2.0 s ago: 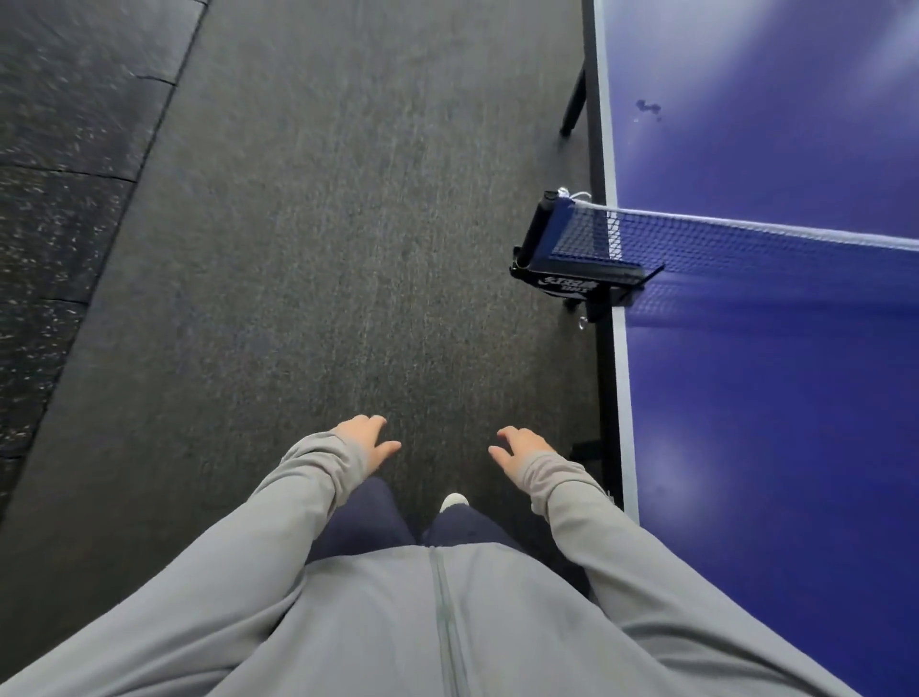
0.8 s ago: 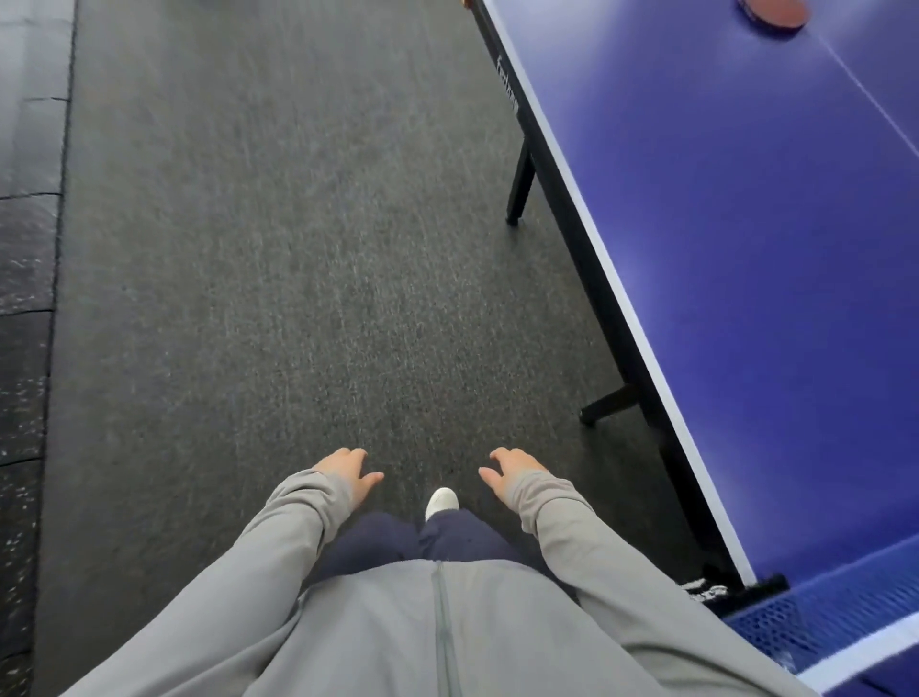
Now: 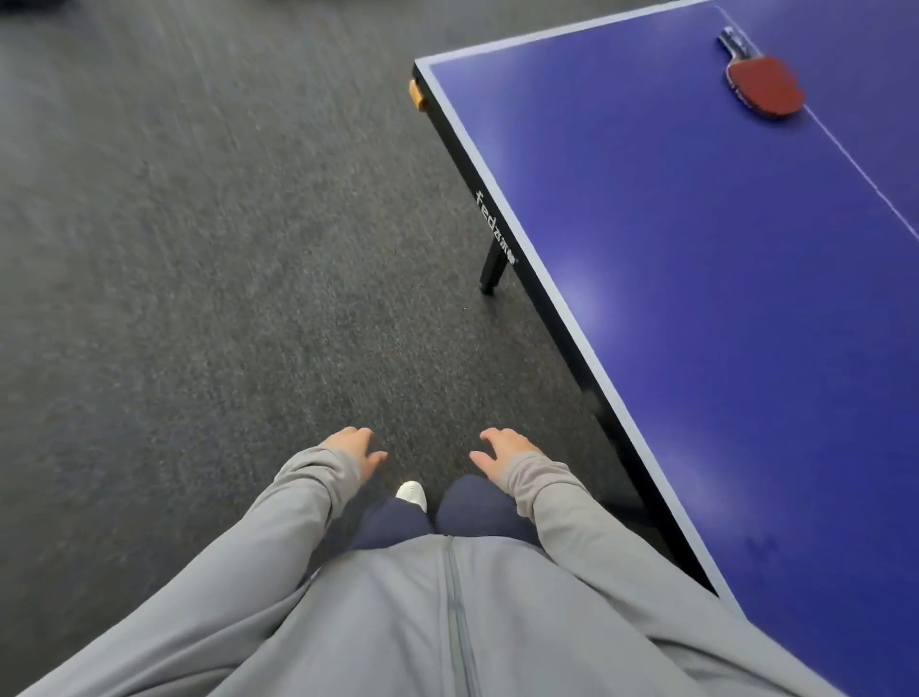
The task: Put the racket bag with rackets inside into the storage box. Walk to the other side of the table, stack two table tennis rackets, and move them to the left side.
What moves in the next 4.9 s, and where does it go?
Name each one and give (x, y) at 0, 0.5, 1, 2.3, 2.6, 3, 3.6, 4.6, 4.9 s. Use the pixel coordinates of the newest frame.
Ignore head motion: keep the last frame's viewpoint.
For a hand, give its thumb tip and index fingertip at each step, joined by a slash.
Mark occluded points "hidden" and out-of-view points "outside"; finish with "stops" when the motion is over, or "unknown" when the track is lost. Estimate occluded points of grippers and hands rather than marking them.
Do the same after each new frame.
red table tennis racket: (762, 83) (762, 83) (762, 83) (762, 83) (762, 83) (762, 83) (762, 83) (759, 80) (783, 86)
left hand: (383, 450)/(364, 438) (301, 302)/(284, 303) (238, 149)/(227, 155) outside outside outside outside outside/(806, 10) (850, 22)/(855, 34)
right hand: (473, 452)/(484, 437) (408, 275)/(419, 272) (346, 147)/(362, 152) outside outside outside outside (738, 43)/(726, 51) (760, 51)/(752, 54)

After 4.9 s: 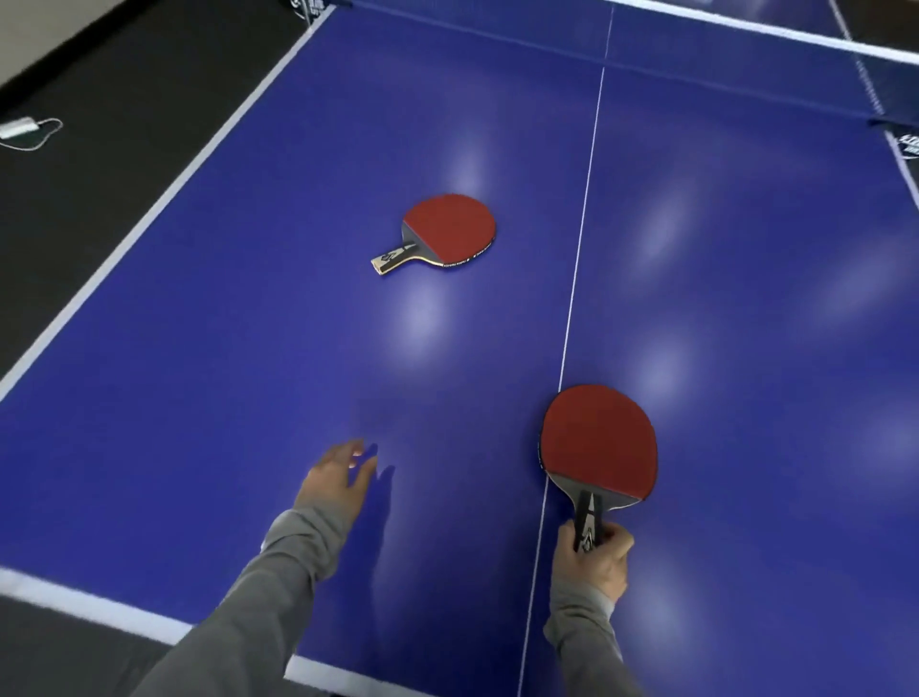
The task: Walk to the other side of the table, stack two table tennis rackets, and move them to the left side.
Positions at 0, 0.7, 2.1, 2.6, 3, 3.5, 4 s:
red table tennis racket: (597, 451) (589, 324) (502, 412) (454, 415) (451, 420) stops
red table tennis racket: (444, 233) (442, 226) (422, 423) (397, 433) (393, 433) stops
left hand: (369, 464)/(359, 446) (402, 270)/(388, 253) (458, 556)/(435, 511) (448, 568)/(438, 512) (441, 565)/(433, 514) (468, 489)/(435, 504) (451, 512)/(428, 506)
right hand: (568, 526)/(597, 530) (548, 381)/(572, 387) (486, 497)/(515, 491) (438, 492)/(468, 489) (431, 504)/(464, 497) (501, 489)/(514, 494) (539, 511)/(545, 517)

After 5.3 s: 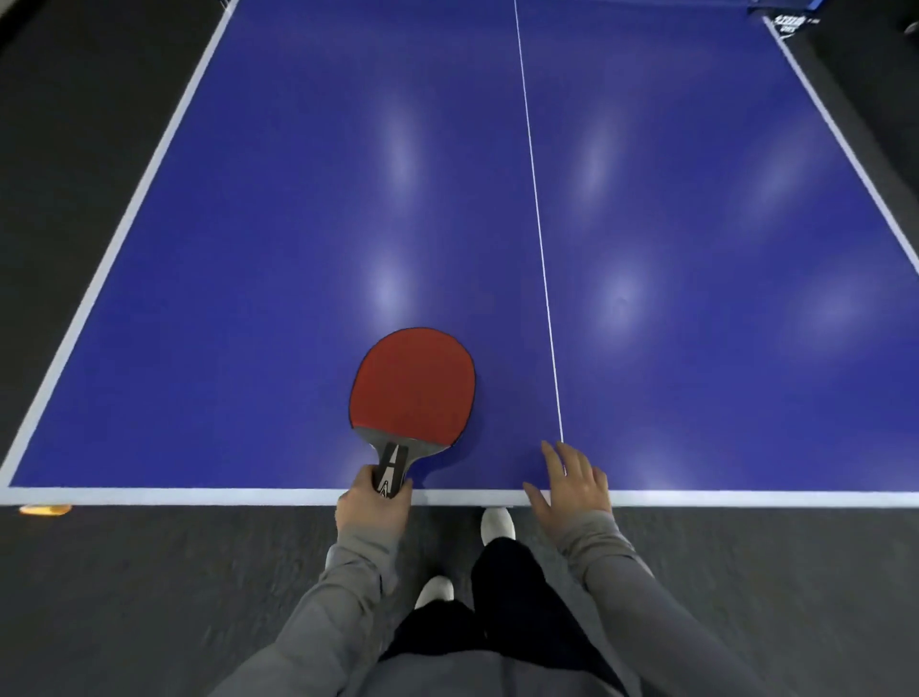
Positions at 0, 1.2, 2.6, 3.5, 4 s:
red table tennis racket: (411, 397) (907, 696) outside outside outside
left hand: (407, 477)/(389, 483) outside outside outside outside
right hand: (526, 481)/(546, 439) outside outside outside outside

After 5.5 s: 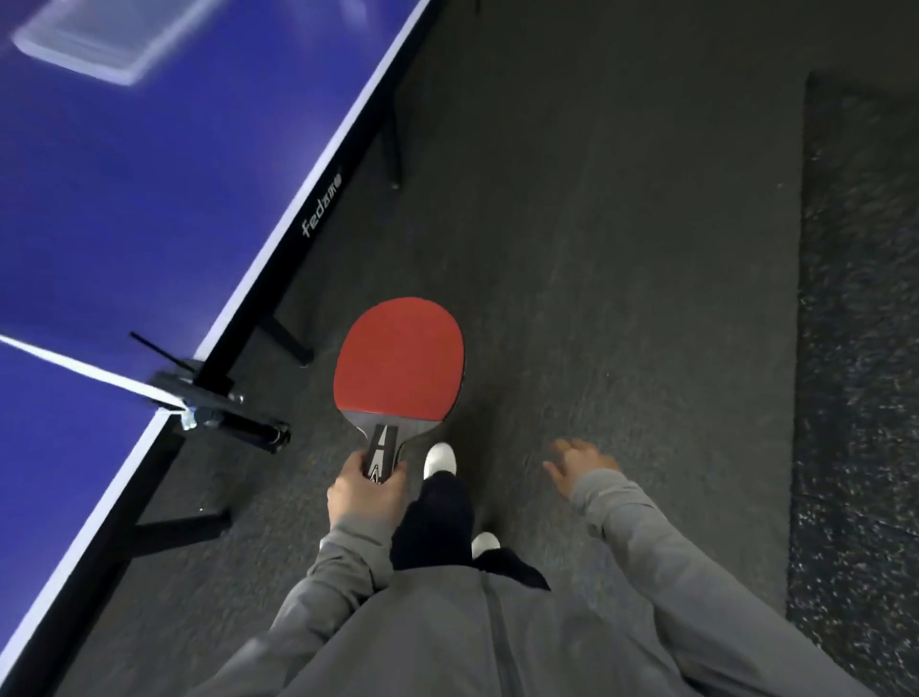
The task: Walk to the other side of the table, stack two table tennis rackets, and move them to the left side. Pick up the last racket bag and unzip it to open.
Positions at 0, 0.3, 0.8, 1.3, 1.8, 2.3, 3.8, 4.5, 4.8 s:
red table tennis racket: (398, 371) (384, 268) (244, 217) (130, 249) (79, 269) (87, 282) stops
left hand: (397, 460)/(385, 463) (387, 343)/(377, 344) (291, 271)/(286, 281) (211, 267)/(215, 279) (151, 289)/(152, 300) (161, 301)/(151, 317) (244, 131)/(214, 123) outside outside
right hand: (545, 460)/(554, 443) (534, 359)/(543, 347) (412, 223)/(411, 212) (296, 168)/(281, 160) (244, 180)/(228, 170) (229, 184)/(217, 175) (293, 103)/(287, 86) outside outside

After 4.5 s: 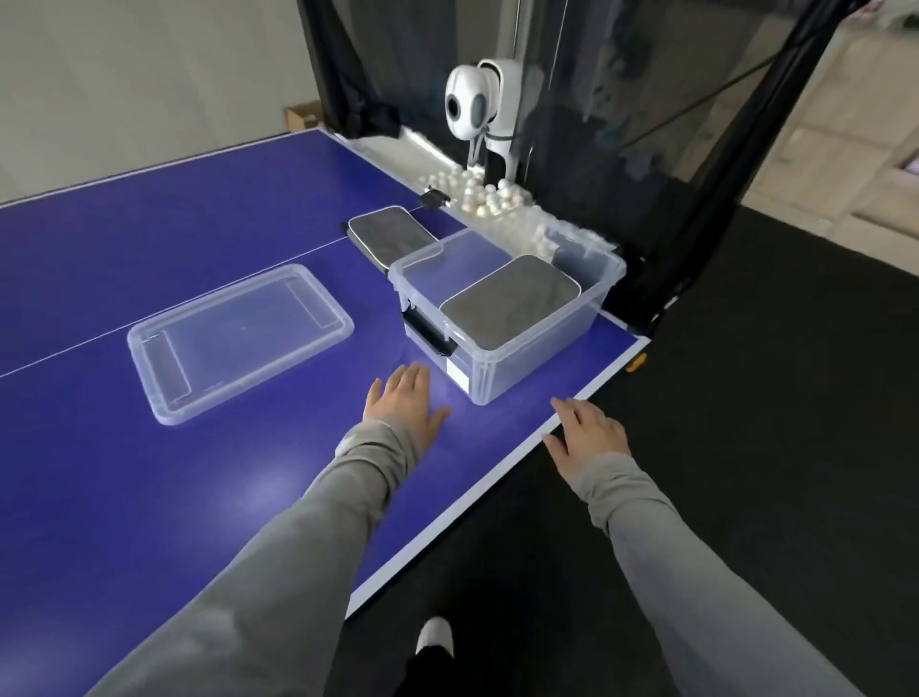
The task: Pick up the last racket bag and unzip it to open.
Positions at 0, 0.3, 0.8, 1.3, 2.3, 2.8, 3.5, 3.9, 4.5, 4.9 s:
gray zippered racket bag with white piping: (393, 237) (393, 237) (393, 237) (393, 237) (394, 242) (393, 233) (381, 197) (353, 375) (276, 563) (204, 568)
left hand: (445, 401)/(421, 360) (468, 319)/(440, 290) (433, 275)/(396, 258) (412, 255)/(383, 266) (420, 229)/(398, 277) (423, 231)/(397, 272) (347, 238)/(344, 245) (292, 382)/(267, 407) (217, 563)/(157, 569) (159, 546)/(108, 536)
right hand: (545, 432)/(555, 395) (556, 349)/(563, 320) (520, 268)/(518, 247) (472, 225)/(463, 211) (410, 244)/(425, 231) (408, 227)/(415, 210) (415, 185)/(416, 152) (395, 345)/(380, 299) (264, 457)/(243, 442) (122, 469)/(114, 468)

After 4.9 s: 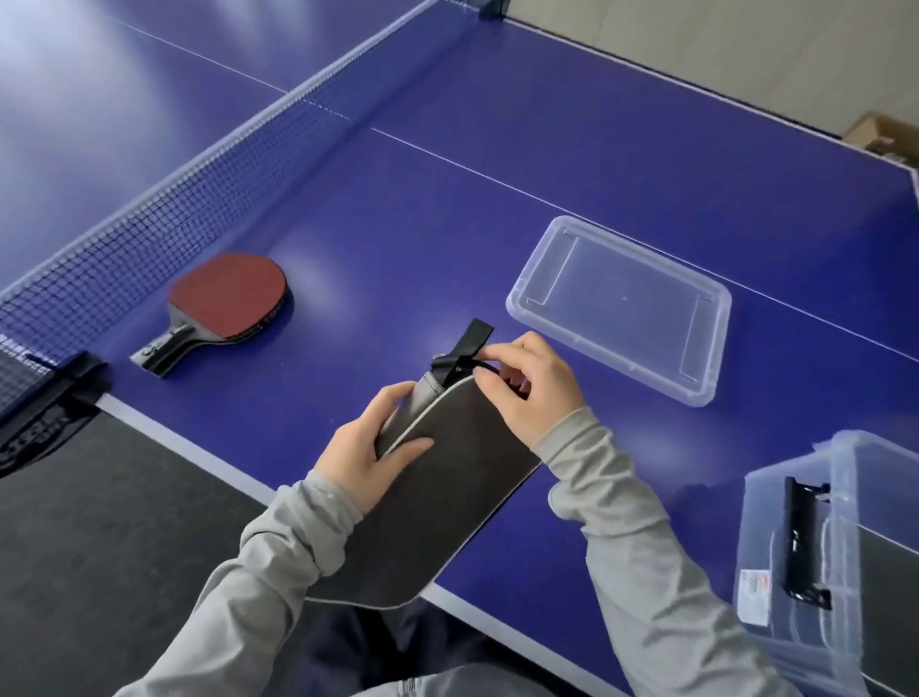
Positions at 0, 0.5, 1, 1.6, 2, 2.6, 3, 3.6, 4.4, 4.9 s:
gray zippered racket bag with white piping: (428, 489) (341, 388) (311, 351) (347, 342) (372, 316) (378, 318) (393, 344) (425, 370) (419, 415) (431, 426)
left hand: (429, 440)/(419, 391) (376, 376)/(393, 333) (350, 350)/(365, 307) (347, 280)/(340, 252) (326, 267)/(311, 272) (323, 309)/(297, 328) (348, 287)/(332, 280) (436, 330)/(411, 299) (345, 357)/(357, 328) (398, 452)/(407, 378)
right hand: (476, 368)/(472, 357) (423, 334)/(415, 320) (442, 326)/(436, 318) (478, 386)/(470, 378) (462, 431)/(461, 428) (376, 421)/(376, 427) (498, 433)/(492, 435) (474, 392)/(462, 392) (541, 474)/(549, 464) (468, 473)/(496, 430)

